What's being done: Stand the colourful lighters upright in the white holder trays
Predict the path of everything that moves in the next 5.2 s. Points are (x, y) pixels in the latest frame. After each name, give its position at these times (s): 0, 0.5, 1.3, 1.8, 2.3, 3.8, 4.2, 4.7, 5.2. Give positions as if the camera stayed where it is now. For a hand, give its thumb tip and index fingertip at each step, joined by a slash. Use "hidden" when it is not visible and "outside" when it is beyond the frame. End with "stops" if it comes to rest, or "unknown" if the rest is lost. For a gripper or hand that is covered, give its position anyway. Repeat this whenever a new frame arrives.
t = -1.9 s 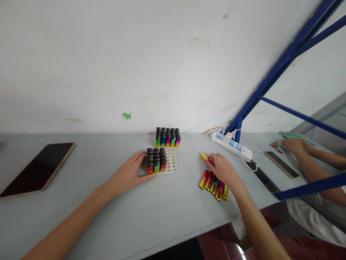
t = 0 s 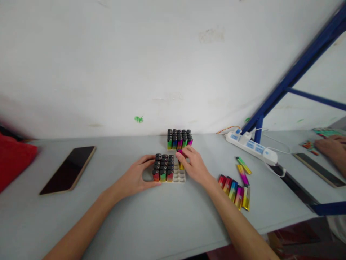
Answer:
magenta and yellow lighter: (243, 175) (243, 175) (246, 177) (233, 163) (199, 145) (181, 163) (178, 160) stops
green and yellow lighter: (243, 165) (243, 165) (243, 165) (243, 165) (243, 165) (243, 165) (243, 165) (235, 151) (208, 154)
right hand: (173, 151)/(183, 162) (173, 161)/(180, 165) (231, 167)/(233, 171) (228, 163)/(231, 162) (199, 133)/(196, 137) (174, 166)/(179, 168) (206, 155)/(207, 161) (224, 149)/(224, 151) unknown

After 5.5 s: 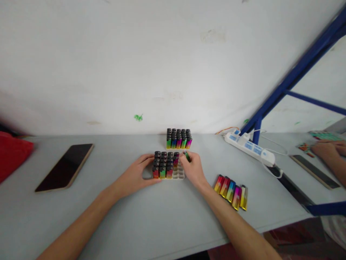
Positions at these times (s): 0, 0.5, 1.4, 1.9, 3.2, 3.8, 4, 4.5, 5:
green and yellow lighter: (187, 155) (189, 155) (177, 163) stops
silver and gold lighter: (244, 198) (244, 198) (244, 198) (244, 190) (222, 167) (192, 149) (190, 152) (185, 155) (180, 164)
right hand: (177, 154)/(185, 164) (182, 147)/(188, 158) (178, 166)/(182, 168) (240, 187)/(241, 180) (215, 161)/(214, 161) (188, 136)/(193, 152) (186, 139)/(190, 156) (180, 156)/(181, 160) (176, 162)/(183, 168)

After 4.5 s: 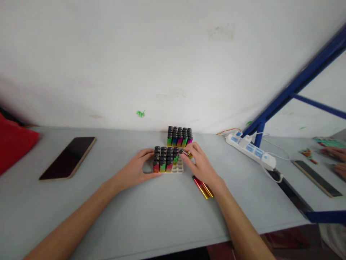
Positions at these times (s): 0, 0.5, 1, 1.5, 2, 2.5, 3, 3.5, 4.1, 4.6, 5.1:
silver and gold lighter: (185, 153) (180, 162) (176, 164) (176, 164) (176, 164) (176, 164) (176, 164) hidden hidden hidden hidden
red and gold lighter: (201, 188) (201, 188) (201, 188) (191, 174) (195, 149) (190, 158) (187, 165) (178, 165) (175, 169) stops
magenta and gold lighter: (213, 168) (213, 168) (213, 168) (213, 168) (213, 168) (213, 168) (213, 168) (213, 168) (209, 167) (210, 155) hidden
right hand: (181, 154)/(181, 158) (176, 160)/(182, 166) (197, 166)/(197, 169) (185, 173)/(183, 169) (185, 139)/(191, 153) (180, 153)/(185, 162) (178, 160)/(183, 168) (171, 168)/(174, 169) (212, 158)/(210, 160) (205, 158)/(212, 157) unknown

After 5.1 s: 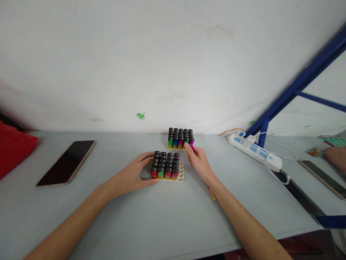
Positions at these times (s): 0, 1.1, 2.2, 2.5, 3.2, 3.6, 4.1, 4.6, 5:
magenta and gold lighter: hidden (189, 154) (183, 157) stops
blue and gold lighter: (217, 186) (217, 186) (217, 186) (218, 186) (201, 145) (203, 151) (195, 159) (186, 161) (182, 161)

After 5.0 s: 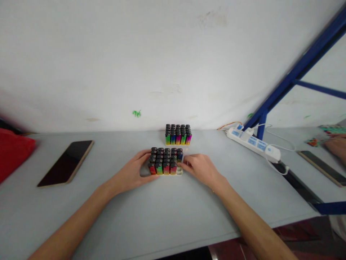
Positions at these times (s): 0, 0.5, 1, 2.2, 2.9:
red-pink and gold lighter: (210, 180) (209, 177) (192, 147) (193, 157) (183, 164)
right hand: (175, 161)/(186, 169) (203, 171)/(204, 165) (188, 144)/(191, 148) (183, 154)/(191, 164) (175, 165)/(178, 163)

